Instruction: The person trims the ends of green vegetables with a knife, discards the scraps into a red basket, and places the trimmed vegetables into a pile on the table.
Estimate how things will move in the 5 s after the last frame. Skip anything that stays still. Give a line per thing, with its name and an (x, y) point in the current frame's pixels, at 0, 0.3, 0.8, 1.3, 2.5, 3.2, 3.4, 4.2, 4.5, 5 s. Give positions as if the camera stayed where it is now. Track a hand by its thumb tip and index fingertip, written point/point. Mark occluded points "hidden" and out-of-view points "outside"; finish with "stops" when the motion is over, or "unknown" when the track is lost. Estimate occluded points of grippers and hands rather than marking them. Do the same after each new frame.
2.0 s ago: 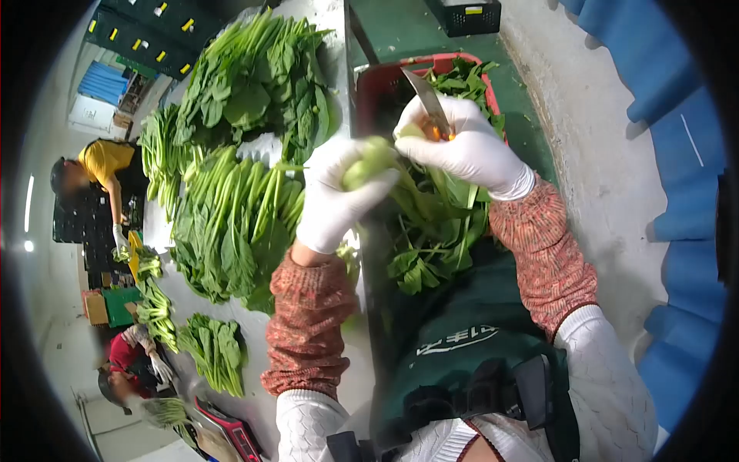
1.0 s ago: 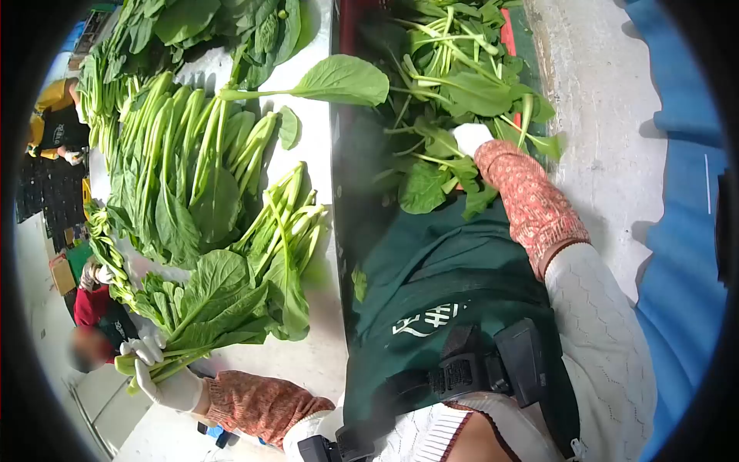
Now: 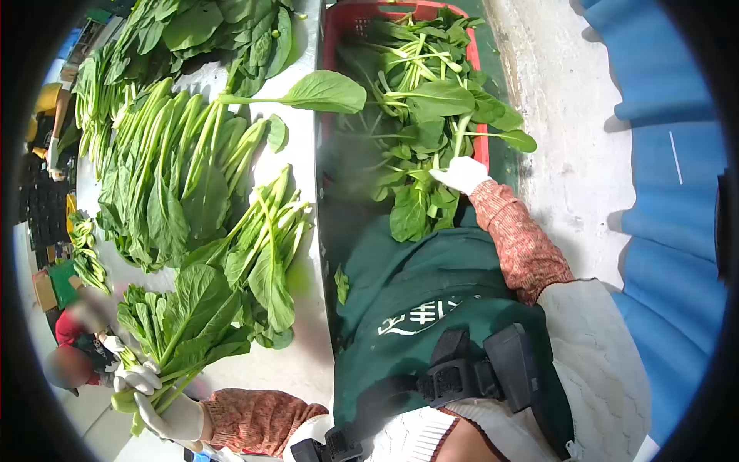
knife with orange handle: hidden hidden (404, 164) (390, 150) (301, 158) (418, 109) (412, 118) (330, 108) (354, 100) (303, 204)
bunch of leafy green stalks: (185, 344) (192, 345) (186, 329) (164, 347) (184, 322) (300, 164) (324, 138) (235, 245) (220, 260) (171, 346)
left hand: (138, 394)/(125, 377) (149, 387)/(137, 370) (134, 368)/(120, 349) (133, 380)/(120, 372) (194, 308)/(177, 301) (327, 170)/(307, 134) (350, 138)/(331, 101) (135, 223)/(139, 177) (114, 290)/(108, 259) (129, 397)/(113, 384)
right hand: (434, 175)/(456, 178) (401, 186)/(421, 171) (375, 133)/(381, 143) (374, 159)/(370, 155) (299, 165)/(287, 145) (363, 128)/(348, 117) (398, 107)/(385, 67) (292, 152)/(268, 136) (311, 119)/(293, 115) (299, 205)/(283, 198)

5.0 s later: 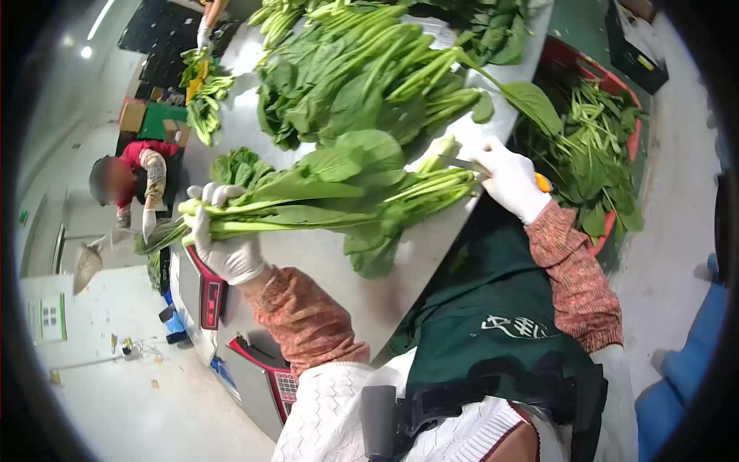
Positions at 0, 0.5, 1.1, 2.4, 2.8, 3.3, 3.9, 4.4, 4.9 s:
knife with orange handle: (485, 172) (557, 125) (502, 136) (629, 125) (517, 145) (638, 128) (683, 154) (645, 146) (625, 165)
bunch of leafy green stalks: (294, 202) (258, 222) (232, 217) (242, 202) (243, 199) (378, 129) (652, 110) (624, 44) (498, 74)
single leafy green stalk: hidden (414, 201) (409, 152) (561, 84) hidden hidden hidden hidden hidden
left hand: (202, 214)/(189, 194) (182, 253)/(167, 244) (239, 195)/(232, 191) (261, 182)/(253, 172) (261, 179)/(253, 169) (382, 111)/(382, 91) (645, 110)/(661, 74) (629, 24)/outside outside
right hand: (481, 171)/(472, 157) (545, 117)/(551, 111) (477, 149)/(480, 139) (619, 119)/(630, 105) (464, 144)/(449, 131) (621, 97)/(614, 96) (670, 125)/(669, 109) (644, 142)/(638, 149) (621, 156)/(614, 163)

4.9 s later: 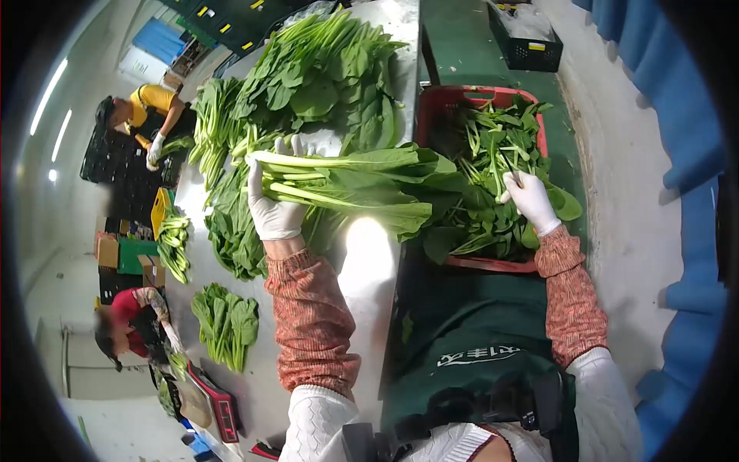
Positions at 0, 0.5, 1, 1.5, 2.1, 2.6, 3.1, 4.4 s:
knife with orange handle: (516, 180) (535, 247) (526, 253) (513, 257) (420, 188) (373, 217) (436, 201) hidden
bunch of leafy green stalks: (352, 187) (220, 296) (230, 319) (201, 299) hidden hidden hidden hidden
large green leaf with stem: (418, 171) (418, 171) (418, 171) (418, 171) (418, 171) (418, 171) (423, 222) (478, 150)
small pile of trimmed greens: (225, 326) (225, 326) (214, 321) (197, 301) stops
left hand: (251, 160)/(264, 145) (191, 334)/(191, 322) (219, 347)/(230, 342) (206, 309)/(215, 311) (222, 168)/(220, 170) (262, 150)/(254, 162) (259, 165)/(248, 166) (446, 209)/(451, 216)
right hand: (507, 177)/(505, 185) (513, 212)/(512, 217) (501, 221)/(503, 226) (492, 227)/(494, 234) (403, 178)/(400, 174) (344, 188)/(350, 191) (425, 198)/(429, 194) (505, 125)/(508, 107)

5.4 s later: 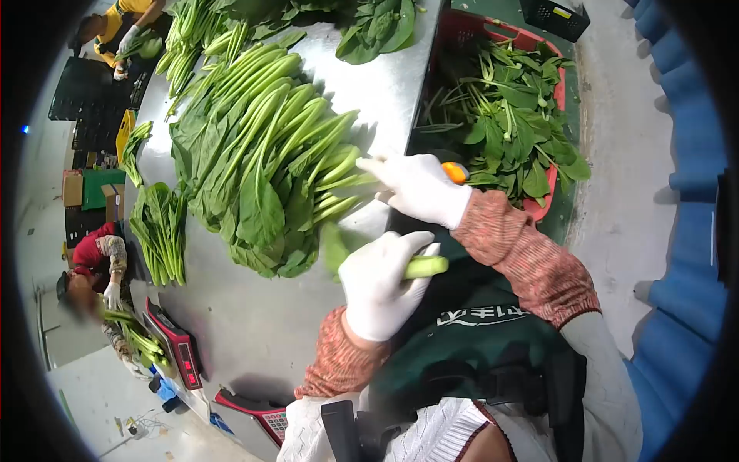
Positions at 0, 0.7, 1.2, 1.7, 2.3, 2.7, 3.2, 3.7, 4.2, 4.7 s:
knife with orange handle: (421, 173) (568, 96) (573, 78) (596, 94) (546, 78) (566, 57) (494, 44) (336, 56) (446, 76) (358, 94)
bunch of leafy green stalks: (387, 263) (433, 150) (479, 112) (512, 146) (485, 123) (366, 205) (189, 308) (245, 171) (377, 120) (177, 311)
left hand: (430, 251)/(428, 241) (439, 152)/(428, 93) (503, 119)/(498, 100) (537, 129)/(536, 109) (502, 113)/(503, 87) (374, 191)/(389, 170) (188, 278)/(178, 269) (262, 158)/(228, 102) (421, 124)/(414, 80) (159, 297)/(140, 286)
right hand: (387, 188)/(367, 167) (492, 105)/(498, 66) (563, 79)/(560, 45) (569, 96)/(539, 64) (517, 98)/(505, 77) (541, 65)/(546, 43) (287, 94)/(285, 85) (292, 119)/(289, 90) (459, 77)/(434, 22) (342, 102)/(334, 90)

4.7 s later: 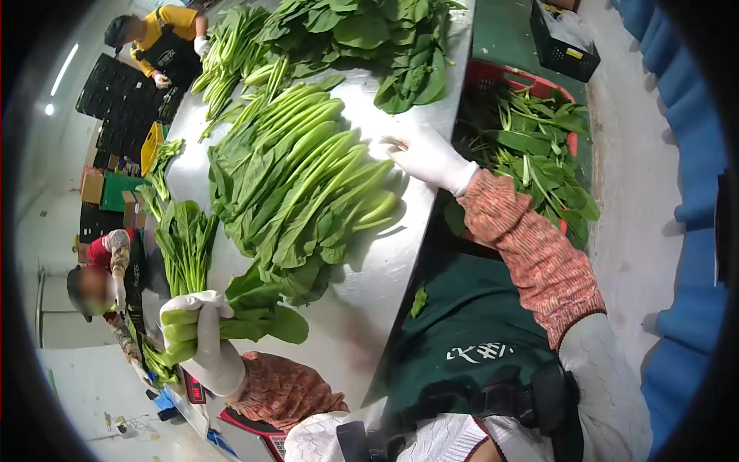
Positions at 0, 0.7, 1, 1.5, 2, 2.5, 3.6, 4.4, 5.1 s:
knife with orange handle: (398, 146) (373, 179) (397, 191) (474, 131) (424, 196) (412, 196) (453, 244) (512, 166) (501, 205)
bunch of leafy green stalks: (225, 323) (323, 212) (336, 210) (365, 217) (326, 231) (328, 241) (387, 215) (276, 286) (193, 257)
left hand: (208, 308)/(189, 295) (337, 211)/(319, 174) (349, 199)/(333, 164) (375, 199)/(366, 165) (348, 229)/(338, 192) (320, 226)/(308, 203) (423, 216)/(398, 179) (179, 272)/(190, 244) (156, 281)/(180, 280)
right hand: (385, 152)/(377, 140) (357, 187)/(351, 163) (408, 183)/(393, 144) (463, 132)/(454, 121) (384, 215)/(382, 172) (407, 207)/(398, 182) (422, 256)/(433, 230) (487, 162)/(472, 154) (491, 196)/(484, 194)

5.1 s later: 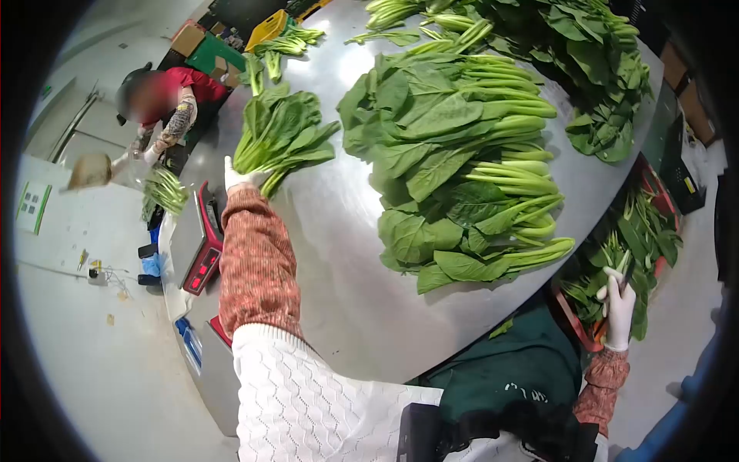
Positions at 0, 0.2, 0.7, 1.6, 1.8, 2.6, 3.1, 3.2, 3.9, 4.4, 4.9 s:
knife with orange handle: (614, 289) (617, 278) (597, 268) (664, 299) (675, 305) (603, 227) (577, 185) (591, 191) (670, 241) (684, 294) (674, 292)
bunch of leafy green stalks: (497, 263) (497, 263) (497, 255) (609, 275) (607, 283) (422, 262) (435, 261) (448, 261) (475, 257) (570, 192) (623, 229)
left hand: (226, 153)/(252, 165) (260, 168)/(273, 173) (560, 276)/(571, 258) (656, 297)/(664, 276) (652, 294)/(657, 280) (496, 285)/(497, 254) (510, 271)/(512, 259) (518, 266)/(521, 256) (602, 294)/(634, 271) (655, 262)/(682, 243) (670, 273)/(689, 252)
right hand: (613, 277)/(606, 271) (600, 269)/(596, 260) (590, 269)/(588, 259) (658, 275)/(655, 269) (669, 295)/(664, 281) (601, 238)/(606, 212) (565, 187)/(572, 175) (573, 188)/(584, 176) (671, 208)/(657, 212) (691, 273)/(671, 272) (671, 287)/(685, 268)

